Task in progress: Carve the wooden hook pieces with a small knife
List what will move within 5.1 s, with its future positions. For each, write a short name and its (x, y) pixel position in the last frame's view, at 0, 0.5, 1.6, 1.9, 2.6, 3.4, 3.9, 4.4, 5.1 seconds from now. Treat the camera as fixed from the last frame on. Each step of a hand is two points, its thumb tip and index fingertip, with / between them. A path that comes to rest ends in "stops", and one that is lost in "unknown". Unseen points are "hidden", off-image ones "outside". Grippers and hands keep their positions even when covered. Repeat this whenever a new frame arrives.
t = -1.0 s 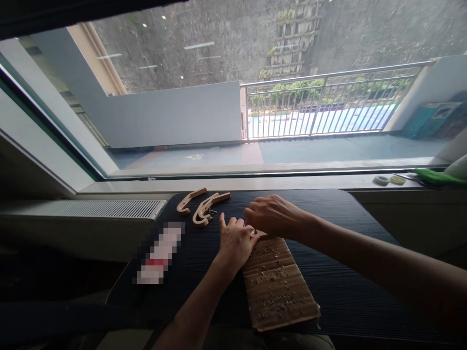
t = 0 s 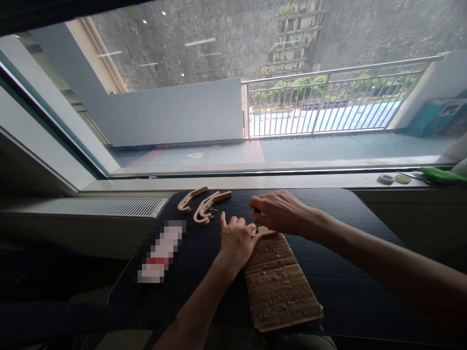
right hand: (254, 213)/(258, 211) (252, 214)/(256, 216) (256, 219)/(261, 221) (251, 211)/(257, 212) (259, 219)/(263, 222) (252, 211)/(261, 211) (257, 222)/(260, 224) (251, 210)/(259, 211) (262, 216)/(265, 220)

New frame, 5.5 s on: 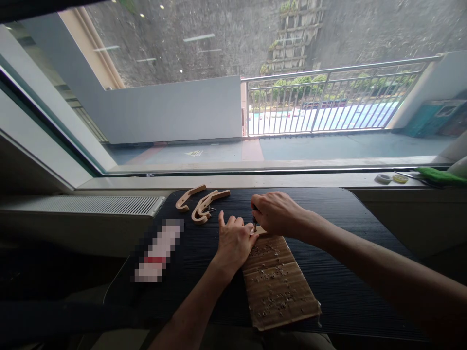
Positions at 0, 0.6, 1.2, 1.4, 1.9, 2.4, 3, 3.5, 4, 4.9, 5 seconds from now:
small black and red screwdriver: (255, 216) (255, 222) (254, 219) (254, 221) (254, 224) (254, 223) (251, 228) (280, 207) (279, 223) (261, 263) (260, 262)
curved wooden hook: (260, 230) (262, 230) (261, 230) (261, 230) (261, 231) (260, 231) (261, 233) (256, 230) (263, 234) (235, 245) (236, 250)
brown cardboard block: (277, 279) (277, 279) (277, 279) (277, 279) (277, 279) (277, 279) (277, 279) (276, 278) (308, 294) (261, 238) (264, 240)
left hand: (259, 233)/(253, 230) (258, 234)/(253, 231) (258, 233)/(253, 230) (258, 233)/(253, 231) (257, 234)/(252, 232) (257, 234)/(253, 231) (257, 236)/(253, 233) (240, 249)/(232, 238) (267, 245)/(267, 231) (246, 258)/(230, 229) (246, 263)/(233, 229)
right hand: (256, 210)/(259, 213) (263, 219)/(261, 223) (261, 217)/(260, 217) (253, 217)/(259, 217) (264, 221)/(260, 225) (250, 215)/(257, 214) (257, 226)/(259, 232) (277, 209)/(276, 212) (290, 229)/(276, 219) (269, 273)/(260, 256) (266, 269)/(259, 254)

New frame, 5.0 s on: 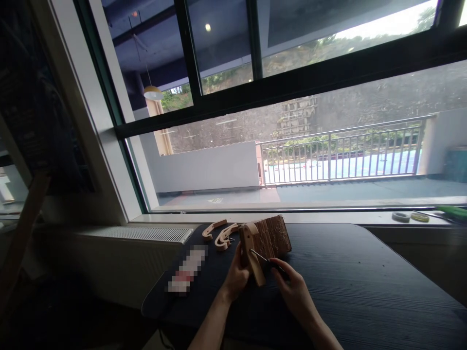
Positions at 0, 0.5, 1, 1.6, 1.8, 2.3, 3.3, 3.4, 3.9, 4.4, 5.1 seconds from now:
small black and red screwdriver: (269, 262) (268, 271) (268, 274) (269, 272) (267, 275) (268, 273) (266, 266) (265, 265) (261, 265) (265, 263) (265, 267)
left hand: (258, 261)/(248, 239) (250, 260)/(244, 242) (248, 260)/(249, 248) (250, 257)/(250, 247) (251, 258)/(249, 247) (253, 259)/(249, 247) stops
right hand: (273, 266)/(268, 257) (273, 279)/(267, 267) (270, 279)/(267, 269) (271, 278)/(269, 270) (270, 280)/(268, 272) (269, 280)/(269, 272) (265, 269)/(269, 273) (266, 266)/(270, 270) (269, 273)/(267, 274) (263, 268)/(270, 270) (276, 278)/(269, 276)

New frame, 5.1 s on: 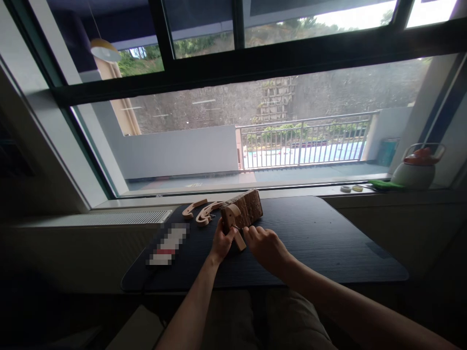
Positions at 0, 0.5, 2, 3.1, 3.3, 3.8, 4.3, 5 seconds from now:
right hand: (253, 237)/(247, 237) (253, 238)/(248, 239) (246, 229)/(251, 238) (240, 235)/(241, 230) (240, 232)/(240, 222) (246, 233)/(242, 234) (247, 226)/(247, 229) (256, 235)/(250, 239)

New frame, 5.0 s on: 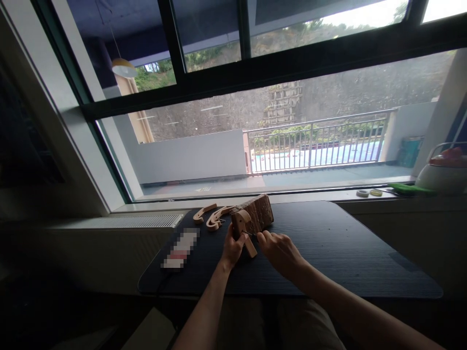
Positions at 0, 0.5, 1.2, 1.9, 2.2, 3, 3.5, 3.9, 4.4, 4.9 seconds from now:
right hand: (267, 241)/(261, 245) (257, 235)/(262, 243) (264, 245)/(256, 247) (265, 246)/(256, 233) (265, 245)/(257, 245) (263, 244)/(257, 238) (255, 241)/(257, 248) (264, 237)/(265, 246) (260, 241)/(256, 233) (253, 250)/(256, 247)

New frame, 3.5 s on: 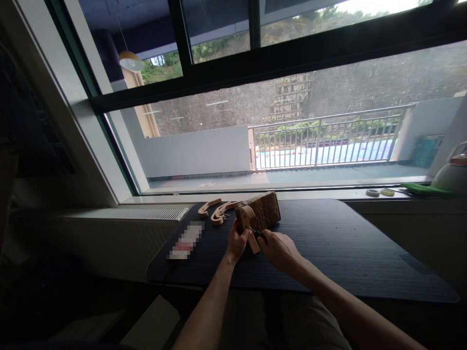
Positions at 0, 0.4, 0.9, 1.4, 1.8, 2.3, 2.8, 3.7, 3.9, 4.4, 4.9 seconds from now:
small black and red screwdriver: (260, 235) (268, 229) (264, 232) (265, 236) (252, 247) (253, 246) (271, 241) (257, 235) (257, 234) (262, 234) (253, 234)
left hand: (250, 229)/(247, 221) (250, 226)/(246, 219) (244, 223)/(247, 222) (246, 225)/(244, 222) (234, 218)/(243, 218) (236, 218)/(245, 217) (245, 224)/(248, 218) (251, 233)/(250, 221) stops
right hand: (260, 237)/(263, 243) (270, 233)/(270, 242) (266, 237)/(262, 229) (258, 245)/(261, 242) (253, 254)/(254, 252) (257, 252)/(258, 251) (272, 245)/(267, 238) (263, 239)/(259, 237) (266, 237)/(261, 238) (261, 235)/(259, 234) (262, 238)/(256, 241)

